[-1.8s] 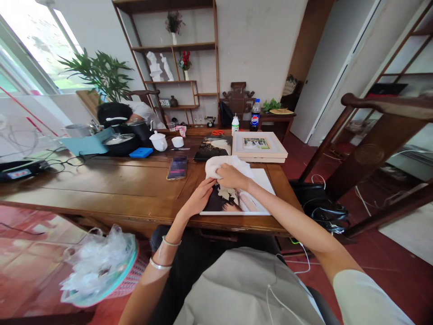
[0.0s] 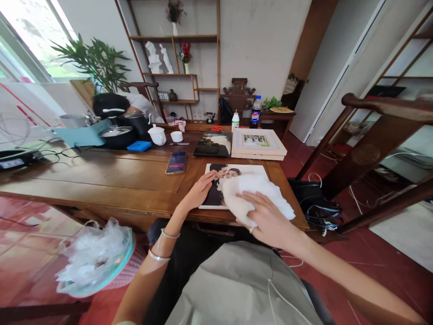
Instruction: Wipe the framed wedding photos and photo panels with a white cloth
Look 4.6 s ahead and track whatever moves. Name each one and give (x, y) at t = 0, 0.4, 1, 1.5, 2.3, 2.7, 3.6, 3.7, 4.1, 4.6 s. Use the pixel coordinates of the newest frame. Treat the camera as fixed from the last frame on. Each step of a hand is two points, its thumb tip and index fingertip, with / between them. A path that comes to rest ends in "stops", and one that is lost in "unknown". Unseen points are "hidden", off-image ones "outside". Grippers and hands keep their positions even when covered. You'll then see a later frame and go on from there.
white cloth: (257, 197) (265, 171) (262, 188) (259, 179) (260, 180) (256, 174) (258, 167) (258, 166) (253, 200) (233, 191)
right hand: (247, 221)/(246, 220) (257, 181)/(259, 182) (259, 206)/(257, 206) (257, 199)/(253, 199) (250, 198)/(248, 196) (243, 187)/(245, 187) (250, 174)/(251, 174) (253, 172)/(253, 173) (251, 224)/(241, 222) (210, 210)/(208, 204)

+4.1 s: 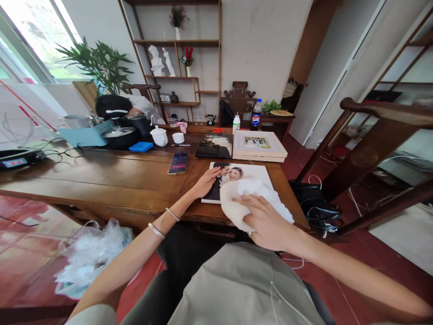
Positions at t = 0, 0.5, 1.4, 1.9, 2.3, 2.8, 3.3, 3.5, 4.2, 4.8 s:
white cloth: (255, 200) (235, 191) (227, 162) (252, 193) (247, 172) (250, 195) (256, 168) (258, 189) (265, 169) (250, 181)
right hand: (253, 224)/(243, 222) (212, 210)/(211, 205) (221, 168)/(220, 166) (245, 208)/(242, 205) (232, 183)/(232, 180) (237, 221)/(234, 216) (244, 176)/(243, 172) (247, 210)/(242, 205) (255, 176)/(256, 174) (235, 198)/(234, 192)

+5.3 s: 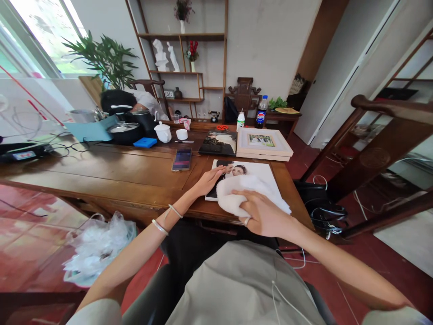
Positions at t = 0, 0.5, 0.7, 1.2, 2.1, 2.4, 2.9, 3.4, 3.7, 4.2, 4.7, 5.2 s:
white cloth: (250, 194) (235, 161) (232, 160) (277, 175) (264, 174) (262, 185) (261, 179) (262, 165) (259, 185) (253, 171) (241, 189) (227, 156)
right hand: (240, 214)/(238, 210) (228, 165)/(228, 166) (226, 162)/(225, 164) (268, 187)/(267, 187) (260, 183)/(256, 182) (260, 199)/(259, 200) (254, 193)/(254, 192) (254, 174)/(253, 171) (251, 206)/(249, 203) (236, 180)/(236, 176) (224, 205)/(225, 198) (228, 160)/(224, 160)

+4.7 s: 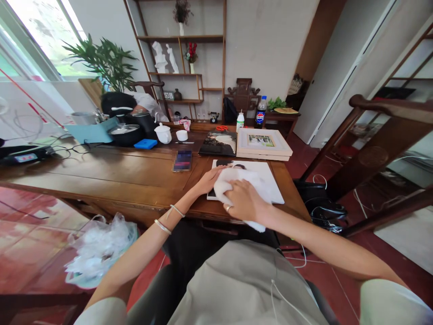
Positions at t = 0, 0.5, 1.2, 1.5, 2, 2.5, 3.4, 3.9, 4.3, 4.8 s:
white cloth: (242, 190) (228, 157) (271, 177) (259, 185) (253, 182) (257, 166) (268, 170) (258, 182) (261, 170) (263, 173)
right hand: (225, 205)/(226, 198) (228, 160)/(225, 161) (265, 188)/(262, 187) (251, 198)/(246, 195) (243, 203)/(238, 200) (247, 177)/(246, 174) (258, 180)/(257, 178) (251, 197)/(246, 194) (250, 181)/(250, 180) (258, 185)/(258, 184)

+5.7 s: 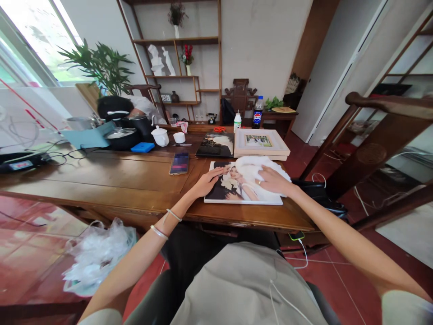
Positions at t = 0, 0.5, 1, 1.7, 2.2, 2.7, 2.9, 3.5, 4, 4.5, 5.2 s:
white cloth: (262, 172) (261, 190) (249, 164) (252, 177) (237, 196) (246, 167) (226, 159) (271, 174) (261, 173) (264, 189) (263, 170)
right hand: (256, 180)/(255, 179) (256, 212)/(248, 210) (244, 176)/(239, 173) (236, 191)/(234, 187) (218, 216)/(217, 210) (236, 177)/(237, 173) (225, 167)/(222, 166) (268, 183)/(267, 184) (256, 183)/(254, 182) (265, 209)/(258, 208) (259, 178)/(256, 176)

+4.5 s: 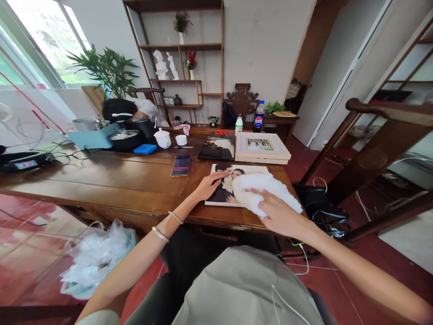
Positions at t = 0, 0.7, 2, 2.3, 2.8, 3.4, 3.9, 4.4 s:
white cloth: (265, 192) (264, 173) (264, 196) (257, 172) (260, 194) (251, 167) (252, 195) (240, 192)
right hand: (266, 212)/(259, 211) (260, 181)/(257, 179) (260, 221)/(255, 217) (249, 181)/(246, 178) (251, 218)/(245, 213) (241, 178)/(237, 173) (239, 217)/(237, 211) (221, 212)/(219, 204)

